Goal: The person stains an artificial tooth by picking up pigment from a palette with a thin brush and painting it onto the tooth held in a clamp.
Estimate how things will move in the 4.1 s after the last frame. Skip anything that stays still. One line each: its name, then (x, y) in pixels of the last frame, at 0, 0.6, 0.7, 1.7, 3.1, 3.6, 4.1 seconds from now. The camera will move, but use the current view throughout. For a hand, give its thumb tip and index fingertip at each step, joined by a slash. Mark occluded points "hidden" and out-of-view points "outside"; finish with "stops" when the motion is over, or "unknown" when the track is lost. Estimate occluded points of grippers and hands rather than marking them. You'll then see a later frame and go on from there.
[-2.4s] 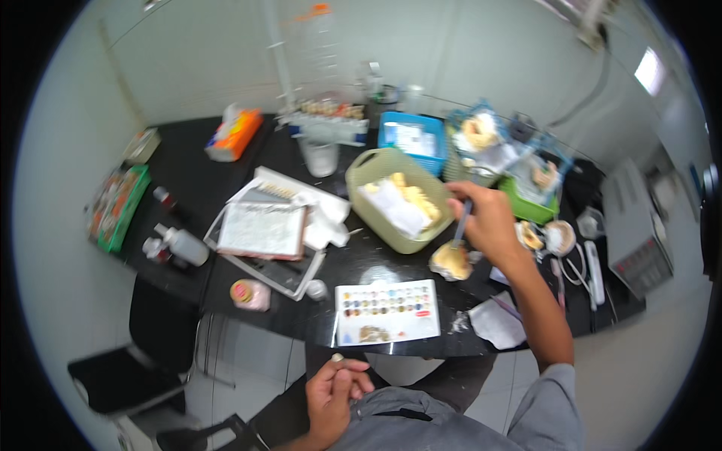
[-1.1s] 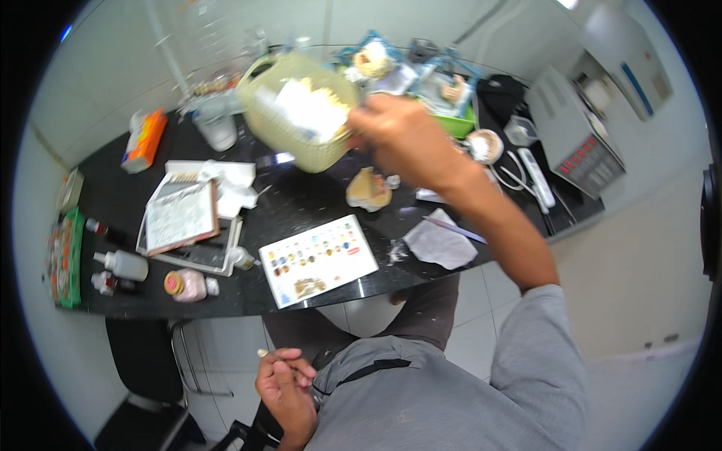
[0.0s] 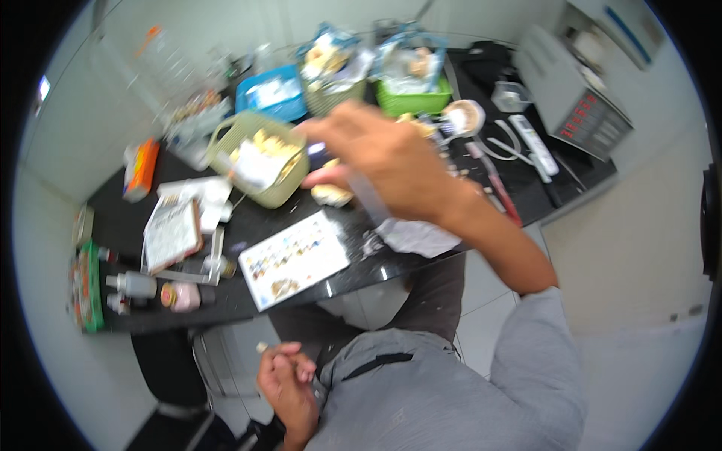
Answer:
metal clamp with artificial tooth: (266, 352) (330, 343) (329, 341) (343, 313) (312, 314) (311, 314) hidden
thin dark paintbrush: (367, 197) (420, 225) (417, 226) (383, 245) (370, 281) stops
left hand: (278, 355)/(294, 352) (320, 333)/(331, 327) (320, 332)/(331, 327) (328, 299)/(338, 295) (315, 309)/(311, 296) (316, 309)/(312, 297) unknown
right hand: (323, 185)/(326, 137) (391, 226)/(385, 220) (386, 227)/(381, 221) (353, 251)/(352, 248) (360, 284)/(350, 277) (356, 285)/(346, 278) (354, 285)/(345, 279)

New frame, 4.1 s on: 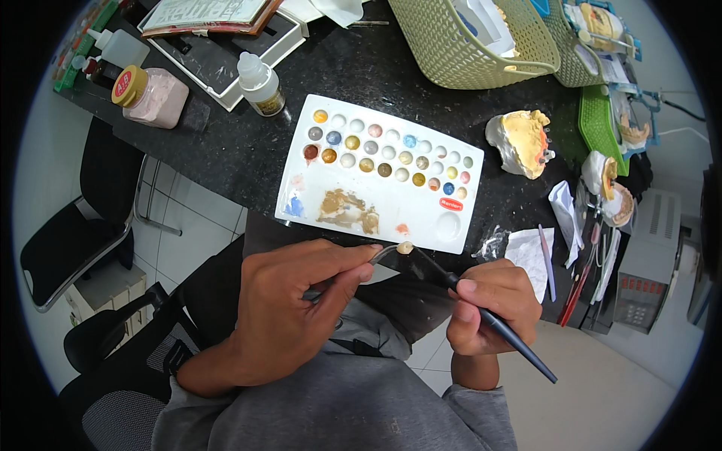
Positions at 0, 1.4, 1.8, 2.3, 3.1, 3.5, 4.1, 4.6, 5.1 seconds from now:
metal clamp with artificial tooth: hidden (350, 272) (351, 272) (353, 273) (352, 272) (352, 272) (401, 327) (399, 323) (396, 322)
thin dark paintbrush: (486, 316) (511, 292) (513, 293) (495, 309) (494, 311) (492, 311) (507, 294) (501, 306) (498, 305)
right hand: (453, 290)/(461, 283) (485, 260)/(491, 252) (490, 271)/(496, 259) (462, 288)/(466, 278) (464, 288)/(469, 279) (462, 289)/(468, 280) (480, 266)/(489, 257) (476, 294)/(493, 280) (469, 288)/(483, 277)

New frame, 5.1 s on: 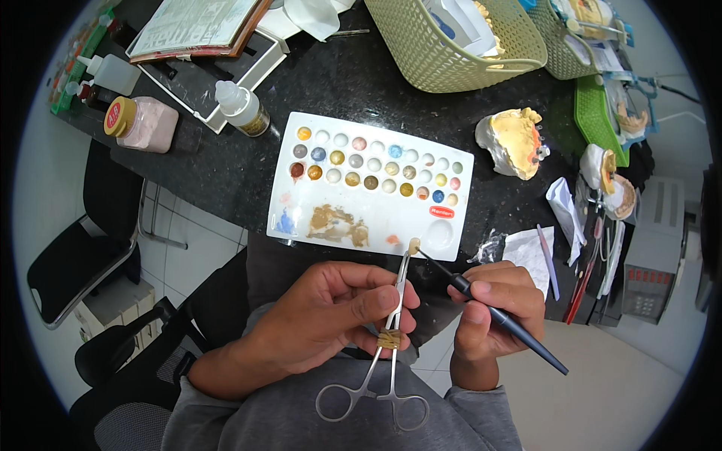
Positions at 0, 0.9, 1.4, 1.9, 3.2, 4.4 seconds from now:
metal clamp with artificial tooth: (390, 331) (387, 332) (388, 332) (388, 333) (395, 334) (404, 336)
thin dark paintbrush: (493, 311) (479, 317) (477, 321) (478, 317) (486, 317) (490, 318)
left hand: (389, 286)/(407, 300) (384, 287)/(404, 300) (385, 288)/(405, 300) (387, 287)/(406, 300) (391, 287)/(404, 304) (405, 299)/(410, 303)
right hand: (463, 295)/(477, 284) (456, 304)/(468, 293) (454, 304)/(462, 295) (454, 304)/(463, 294) (465, 317)/(475, 291) (471, 317)/(485, 296)

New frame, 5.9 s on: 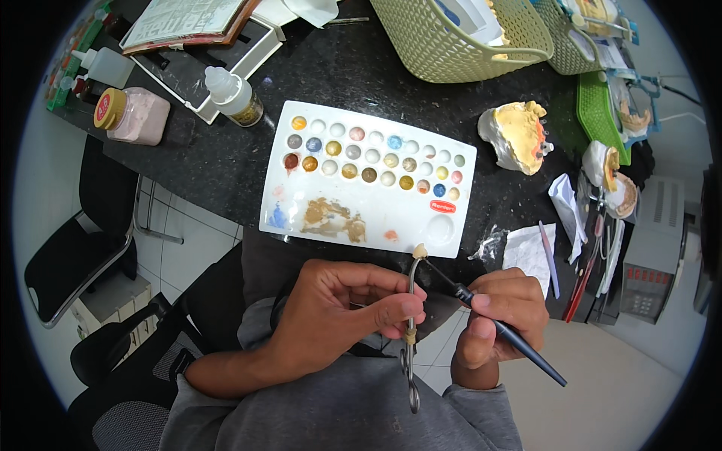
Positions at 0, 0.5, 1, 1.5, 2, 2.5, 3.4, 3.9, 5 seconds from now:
metal clamp with artificial tooth: (411, 330) (411, 330) (411, 330) (410, 328) (408, 325) (407, 324) (397, 320) (341, 329) (92, 238)
thin dark paintbrush: (493, 320) (493, 322) (493, 319) (504, 311) (503, 307) (504, 313) (519, 320) (564, 251) (441, 428)
left hand: (411, 302)/(415, 294) (411, 301)/(416, 293) (411, 300)/(416, 293) (414, 308)/(414, 298) (415, 311)/(413, 298) (415, 312)/(414, 297) (403, 296)/(411, 285) (339, 314)/(352, 305) (80, 224)/(91, 214)
right hand: (469, 310)/(479, 294) (467, 310)/(479, 295) (469, 308)/(479, 293) (484, 309)/(491, 291) (482, 302)/(486, 287) (485, 309)/(488, 292) (509, 313)/(511, 293) (561, 265)/(583, 230) outside

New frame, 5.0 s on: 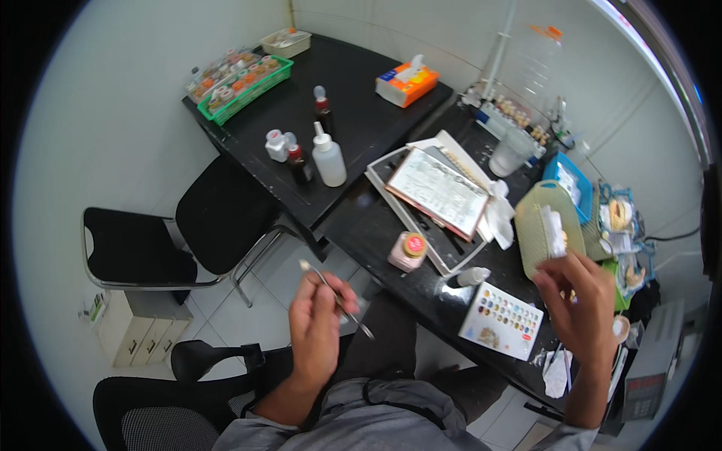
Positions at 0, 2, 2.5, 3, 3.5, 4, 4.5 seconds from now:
metal clamp with artificial tooth: (337, 301) (278, 167) (281, 162) stops
white squeeze bottle: (328, 159) (329, 162) (312, 139) (326, 139) stops
left hand: (327, 286)/(340, 285) (305, 174)/(296, 157) stops
right hand: (543, 276)/(553, 278) (325, 154)/(325, 129) (300, 133)/(301, 112) (301, 157)/(306, 148) (291, 144)/(292, 131) (298, 133)/(301, 125) (300, 126)/(306, 116)

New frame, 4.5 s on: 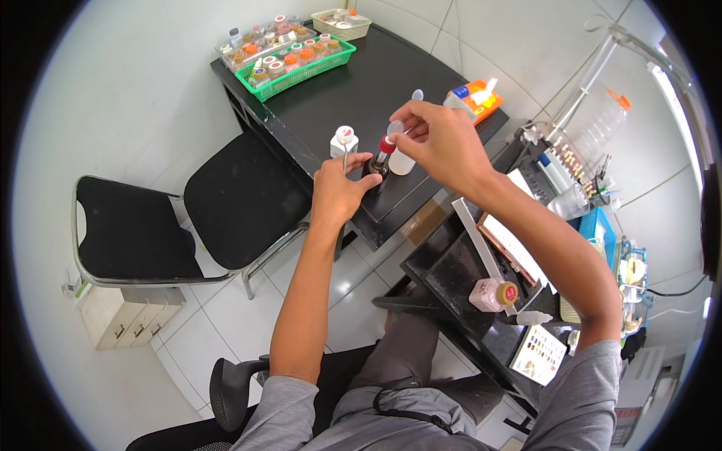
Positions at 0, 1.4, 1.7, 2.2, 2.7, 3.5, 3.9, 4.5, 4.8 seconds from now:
metal clamp with artificial tooth: (344, 160) (470, 392) (474, 401) (473, 401) (462, 393) (339, 178) (349, 167) stops
dropper with red cap: (388, 143) (596, 359) (580, 360) (575, 360) (593, 358) (442, 131) (412, 135) (377, 159) (378, 158)
left hand: (378, 182)/(365, 158) (479, 390)/(476, 389) (482, 395)/(477, 394) (479, 395)/(477, 394) (469, 376)/(465, 371) (367, 181)/(352, 166) (378, 180)/(365, 161) (379, 176)/(366, 164) (381, 175)/(365, 164)
right hand: (399, 137)/(403, 125) (610, 364)/(610, 357) (593, 364)/(595, 357) (588, 365)/(592, 357) (609, 362)/(608, 355) (472, 119)/(468, 121) (431, 123)/(433, 118) (394, 168)/(390, 150) (397, 173)/(401, 161)

